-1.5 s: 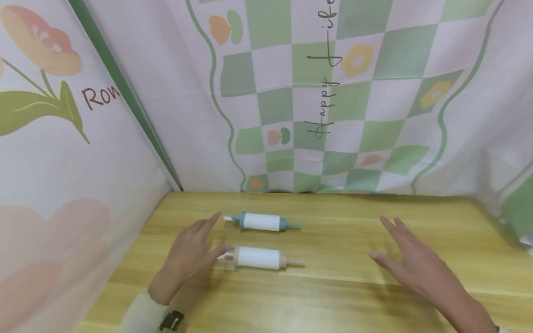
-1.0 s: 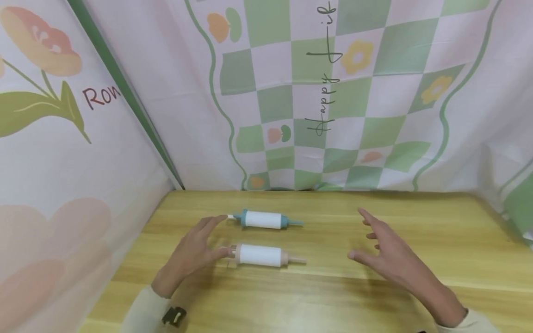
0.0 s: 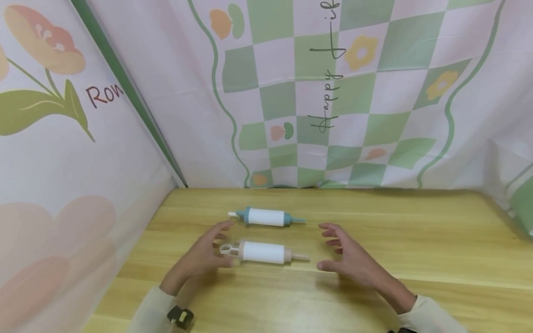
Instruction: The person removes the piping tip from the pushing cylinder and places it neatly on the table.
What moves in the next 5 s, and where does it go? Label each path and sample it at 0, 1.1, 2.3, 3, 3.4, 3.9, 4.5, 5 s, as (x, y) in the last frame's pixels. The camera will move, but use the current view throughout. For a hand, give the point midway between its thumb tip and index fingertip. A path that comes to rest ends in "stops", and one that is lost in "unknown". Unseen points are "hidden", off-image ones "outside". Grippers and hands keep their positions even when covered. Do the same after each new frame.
white piping cylinder with pink plunger: (263, 253) (263, 253) (264, 253) (277, 247) (295, 242) (310, 233) (313, 224) (313, 223)
long pink piping tip: (301, 257) (301, 257) hidden (313, 247) (336, 244) (354, 236) (357, 224) (358, 222)
pink screw collar ring: (288, 254) (288, 254) (288, 256) (302, 248) (323, 244) (339, 236) (342, 225) (342, 225)
left hand: (246, 242) (254, 248) (255, 251) (266, 245) (284, 241) (297, 232) (301, 223) (301, 223)
right hand: (329, 244) (308, 251) (295, 255) (311, 247) (331, 241) (347, 231) (352, 218) (352, 220)

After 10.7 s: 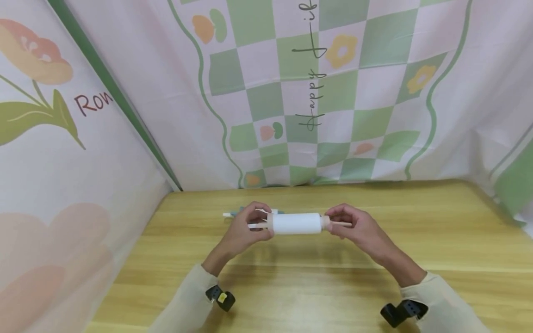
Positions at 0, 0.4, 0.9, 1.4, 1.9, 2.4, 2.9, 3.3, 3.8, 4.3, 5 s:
white piping cylinder with pink plunger: (296, 223) (296, 224) (296, 224) (295, 224) (294, 225) (293, 224) (290, 223) (282, 221) (274, 232) (265, 239) (258, 243)
left hand: (282, 223) (282, 223) (282, 224) (282, 224) (281, 224) (281, 224) (279, 223) (272, 223) (264, 233) (256, 238) (251, 243)

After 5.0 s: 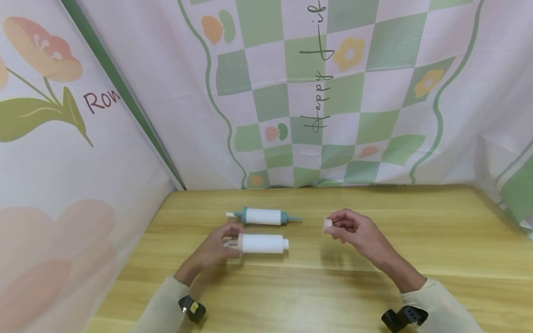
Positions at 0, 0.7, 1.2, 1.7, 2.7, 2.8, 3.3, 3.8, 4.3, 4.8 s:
left hand: (254, 243) (254, 248) (254, 250) (255, 250) (255, 232) (257, 232) (275, 225) (294, 226) (316, 229) (329, 230)

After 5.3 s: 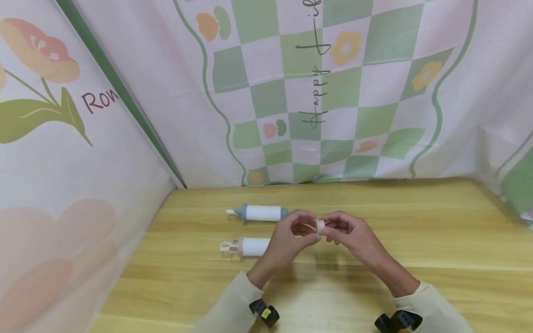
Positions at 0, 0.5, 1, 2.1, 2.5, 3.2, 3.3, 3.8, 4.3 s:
long pink piping tip: hidden (330, 222) (328, 226) (323, 226) (308, 226) stops
right hand: (332, 225) (335, 223) (343, 226) (338, 224) (335, 225) (330, 221) stops

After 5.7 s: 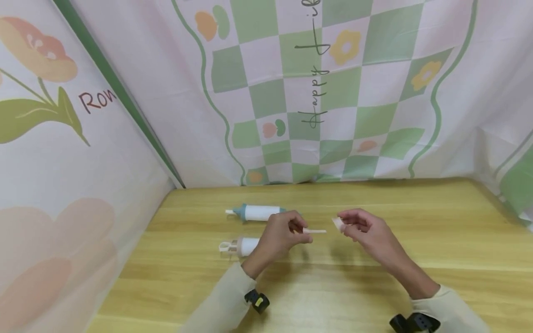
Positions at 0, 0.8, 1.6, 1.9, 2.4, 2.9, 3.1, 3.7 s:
long pink piping tip: (314, 231) (323, 238) (325, 247) stops
pink screw collar ring: (338, 223) (351, 236) (348, 245) (348, 247) stops
left hand: (321, 235) (328, 242) (329, 251) (329, 251) (330, 252) (331, 253) (331, 253) (327, 242)
right hand: (350, 219) (360, 235) (356, 244) (355, 246) (354, 247) (355, 248) (354, 246) (349, 236)

